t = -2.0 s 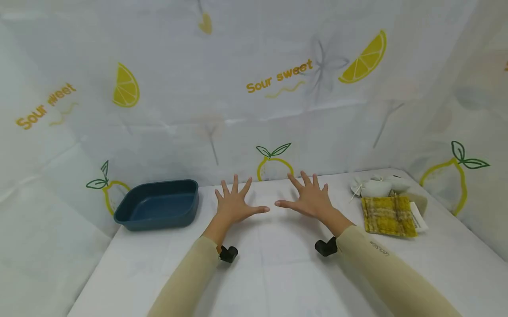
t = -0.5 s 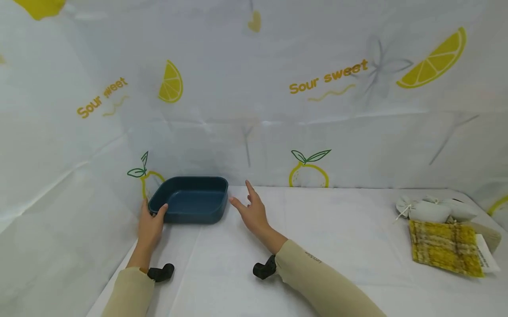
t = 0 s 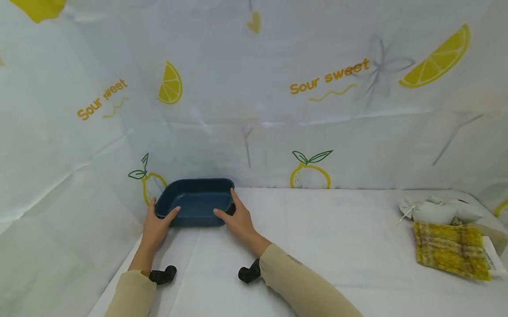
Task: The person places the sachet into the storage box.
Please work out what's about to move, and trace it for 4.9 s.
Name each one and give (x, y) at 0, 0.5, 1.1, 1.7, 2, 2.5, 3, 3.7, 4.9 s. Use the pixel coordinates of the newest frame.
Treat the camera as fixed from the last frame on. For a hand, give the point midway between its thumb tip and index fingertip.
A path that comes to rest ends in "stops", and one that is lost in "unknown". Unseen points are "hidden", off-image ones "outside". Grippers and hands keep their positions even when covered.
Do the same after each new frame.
dark blue storage box: (195, 203) (205, 203) (236, 202) (262, 203) (277, 202) (297, 200) (312, 199) stops
yellow plaid pouch: (451, 250) (451, 250) (451, 250) (451, 250) (451, 250) (451, 250) (451, 250) (451, 250) (440, 234)
left hand: (170, 203) (182, 205) (212, 202) (239, 202) (254, 202) (276, 200) (290, 200) unknown
right hand: (229, 199) (240, 201) (271, 200) (300, 201) (319, 200) (342, 199) (360, 198) (405, 215) (440, 231)

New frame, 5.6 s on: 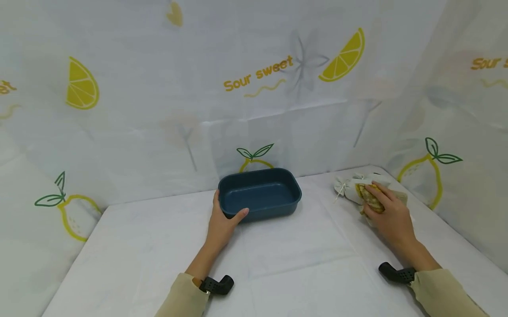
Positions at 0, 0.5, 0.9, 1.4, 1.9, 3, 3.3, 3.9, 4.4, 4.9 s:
yellow plaid pouch: (371, 197) (373, 180) (337, 170) (293, 168) (270, 180) (265, 197) (275, 197) stops
right hand: (372, 196) (372, 175) (338, 165) (294, 166) (271, 178) (268, 195) (279, 186) (335, 195) (379, 200) (379, 209)

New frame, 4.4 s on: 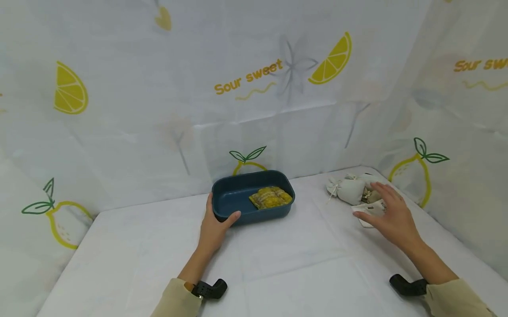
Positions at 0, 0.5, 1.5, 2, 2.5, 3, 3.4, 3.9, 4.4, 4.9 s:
flat white printed sachet: (371, 212) (364, 212) (359, 219) (354, 223) (350, 215) (311, 187) (280, 182) (264, 184) (264, 189) (274, 194)
right hand: (370, 200) (370, 209) (365, 212) (351, 226) (349, 218) (311, 189) (280, 182) (264, 184) (262, 193) (292, 180)

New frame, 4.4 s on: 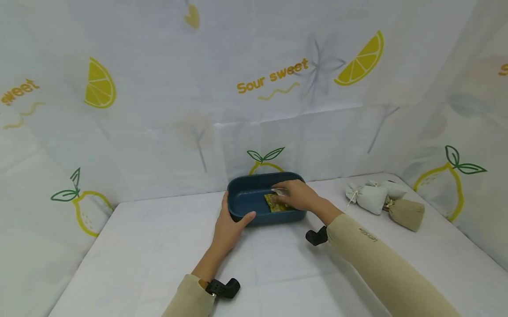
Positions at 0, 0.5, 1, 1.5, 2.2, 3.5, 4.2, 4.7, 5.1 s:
flat white printed sachet: (280, 191) (296, 198) stops
pale blue drawstring sachet: (371, 199) (371, 199) (371, 199) (371, 199) (361, 193) (354, 201) (352, 194) (328, 184) (301, 173)
right hand: (279, 194) (310, 183) (349, 176) (359, 188) (362, 194) (349, 200) (347, 192) (324, 182) (295, 173)

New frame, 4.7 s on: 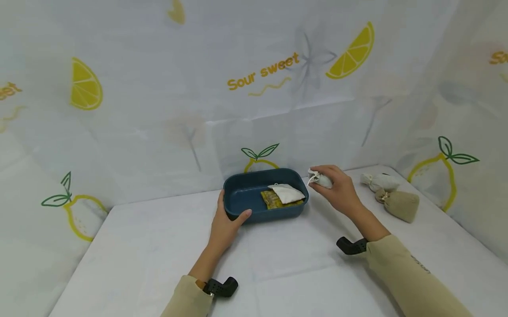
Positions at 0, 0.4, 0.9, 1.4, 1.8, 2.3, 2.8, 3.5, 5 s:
pale blue drawstring sachet: (322, 180) (295, 169) (274, 187) (277, 188) (280, 188) (278, 188) (284, 187) stops
tan burlap drawstring sachet: (402, 205) (402, 205) (402, 205) (402, 205) (402, 205) (402, 205) (402, 205) (402, 205) (389, 205)
right hand: (318, 177) (290, 170) (273, 189) (275, 187) (281, 188) (280, 188) (302, 179) (361, 189) (389, 197)

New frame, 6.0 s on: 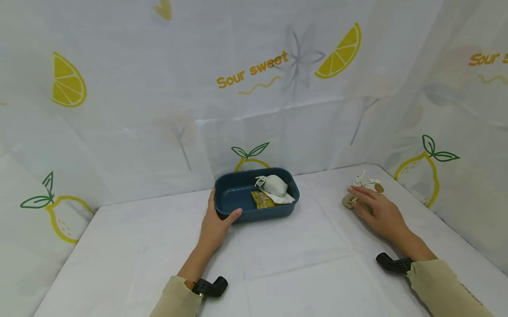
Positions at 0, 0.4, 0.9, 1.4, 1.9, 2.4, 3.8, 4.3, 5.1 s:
tan burlap drawstring sachet: (360, 206) (363, 208) (366, 206) (360, 199) (335, 193) (312, 184) (239, 198) (240, 202) (248, 203)
right hand: (359, 199) (361, 208) (367, 206) (360, 199) (335, 192) (312, 184) (240, 199) (240, 201) (293, 169)

